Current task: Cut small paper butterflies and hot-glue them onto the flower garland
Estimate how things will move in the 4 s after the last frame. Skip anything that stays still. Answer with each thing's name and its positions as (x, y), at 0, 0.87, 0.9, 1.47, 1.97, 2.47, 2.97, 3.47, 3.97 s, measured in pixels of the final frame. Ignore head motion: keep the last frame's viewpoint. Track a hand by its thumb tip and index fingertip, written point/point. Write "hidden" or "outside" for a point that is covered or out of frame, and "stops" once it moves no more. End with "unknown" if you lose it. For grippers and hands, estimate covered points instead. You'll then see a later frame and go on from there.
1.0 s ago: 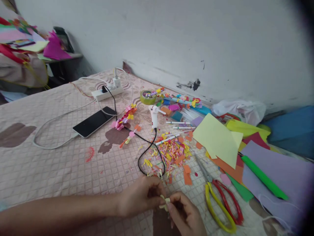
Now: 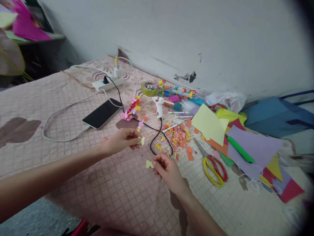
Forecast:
pale yellow paper butterfly: (142, 140) (138, 138) (137, 137) (132, 127) (135, 133) (136, 134) (134, 129) stops
pale yellow paper butterfly: (149, 165) (128, 155) stops
white hot glue gun: (159, 105) (159, 105) (159, 105) (159, 105) (163, 100) (166, 123) (167, 131) (165, 131) (164, 132)
left hand: (144, 140)/(142, 141) (140, 136)/(138, 138) (140, 135)/(138, 138) (132, 125)/(131, 128) (132, 134)/(134, 135) (135, 134)/(136, 135) (133, 128)/(134, 129) stops
right hand: (154, 162)/(153, 164) (141, 137)/(142, 140) (139, 137)/(141, 141) (159, 113)/(164, 111) (159, 106)/(161, 111) (161, 132)/(164, 139) (164, 137)/(170, 148) (162, 136)/(168, 147) (161, 138)/(169, 148)

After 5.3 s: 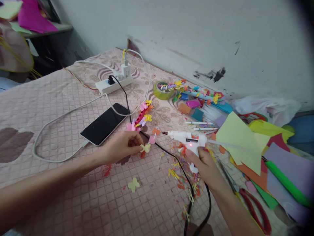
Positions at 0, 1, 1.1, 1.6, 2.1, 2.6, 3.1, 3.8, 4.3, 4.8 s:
pale yellow paper butterfly: (133, 185) (133, 185) (133, 185) (133, 185) (133, 185) (133, 185) (133, 185) (135, 186) (135, 180) (145, 152)
white hot glue gun: (190, 141) (184, 138) (184, 138) (183, 138) (183, 138) (183, 137) (183, 139) (191, 138) (199, 140) (190, 153)
left hand: (145, 149)/(142, 149) (144, 148)/(144, 142) (144, 147)/(144, 142) (145, 147)/(145, 142) (146, 147)/(146, 141) (138, 147)/(138, 139) (118, 164)/(105, 174) (133, 184)/(139, 186) (131, 176)/(132, 179) (138, 153)/(139, 156)
right hand: (187, 150)/(190, 161) (177, 146)/(179, 146) (177, 146)/(179, 145) (176, 146)/(179, 145) (176, 146)/(179, 145) (177, 146)/(179, 145) (177, 146)/(179, 147) (184, 147)/(185, 149) (190, 153)/(192, 162) (191, 166)/(192, 172)

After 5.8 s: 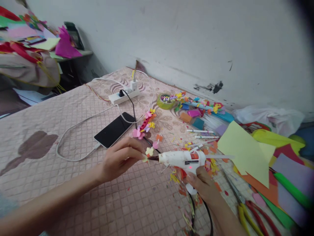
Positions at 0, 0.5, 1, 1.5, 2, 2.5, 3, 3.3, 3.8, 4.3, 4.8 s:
white hot glue gun: (186, 161) (189, 156) (188, 134) (187, 137) stops
left hand: (142, 155)/(146, 160) (141, 151)/(143, 154) (145, 148)/(140, 151) (148, 147)/(144, 149) (149, 147)/(145, 150) (149, 150)/(146, 154) stops
right hand: (187, 173)/(191, 180) (187, 166)/(194, 177) (184, 141)/(185, 142) (194, 152)/(194, 150) (158, 151)/(151, 152) (156, 152)/(150, 151) (155, 153)/(150, 152) (156, 153)/(151, 152) (156, 153)/(151, 152) (156, 153)/(151, 152) (159, 151)/(154, 149)

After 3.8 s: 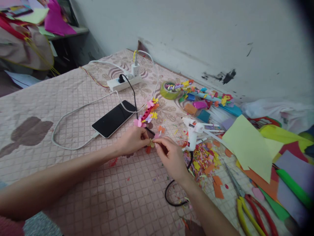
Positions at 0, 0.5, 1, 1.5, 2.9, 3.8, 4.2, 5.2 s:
left hand: (150, 142)/(147, 145) (151, 142)/(148, 145) (150, 143)/(147, 146) (150, 142)/(147, 145) (151, 142)/(147, 145) (149, 132)/(145, 140) (137, 122)/(134, 127) (133, 124)/(135, 121)
right hand: (158, 145)/(152, 143) (158, 145)/(152, 143) (161, 143)/(156, 141) (154, 147)/(154, 151) (155, 148)/(154, 151) (170, 138)/(169, 141) (166, 132)/(166, 135) (170, 119)/(167, 121)

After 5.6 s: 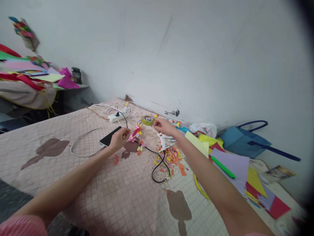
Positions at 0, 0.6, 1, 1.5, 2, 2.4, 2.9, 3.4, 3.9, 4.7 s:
pale yellow paper butterfly: (140, 148) (140, 148) (139, 148) (163, 125) (174, 124) (180, 130) hidden hidden hidden (183, 173)
short string of paper butterflies: (143, 144) (142, 145) (142, 144) (164, 120) (175, 116) (180, 120) (180, 123) (180, 128) (186, 134) (181, 166)
left hand: (130, 134)/(130, 133) (130, 134)/(130, 136) (130, 134)/(130, 136) (132, 134)/(131, 133) (168, 128)/(168, 126) (175, 138)/(170, 141) (168, 117)/(166, 116) (171, 120)/(167, 124) (142, 132)/(140, 137) (139, 125)/(138, 123)
right hand: (156, 128)/(154, 129) (141, 137)/(141, 135) (141, 136)/(141, 134) (169, 108)/(170, 109) (181, 101)/(182, 101) (185, 103)/(187, 103) (184, 105)/(186, 106) (184, 112)/(185, 113) (191, 118)/(192, 120) (187, 154)/(188, 156)

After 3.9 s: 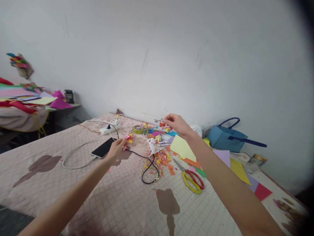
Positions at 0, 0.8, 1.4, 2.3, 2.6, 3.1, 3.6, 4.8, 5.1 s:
pale yellow paper butterfly: hidden (157, 163) (160, 163) (161, 186) (161, 181) (162, 181) (160, 181) (158, 187) (156, 188)
pink and red flower garland: (128, 140) (128, 140) (128, 141) (122, 184) stops
short string of paper butterflies: (160, 134) (159, 159) (160, 160) (162, 180) (160, 176) (162, 176) (159, 176) (156, 178) (155, 179)
left hand: (129, 138)/(128, 144) (130, 135)/(128, 133) (130, 139)/(127, 138) (121, 180)/(129, 164) (156, 173)/(156, 167) (161, 168)/(161, 170) (159, 164)/(157, 165) (154, 167)/(155, 167) (153, 167)/(156, 167)
right hand: (164, 121)/(165, 122) (163, 148)/(164, 151) (164, 152)/(164, 153) (166, 169)/(167, 171) (162, 169)/(162, 171) (165, 165)/(163, 166) (159, 169)/(159, 166) (156, 174)/(156, 168) (155, 171)/(154, 171)

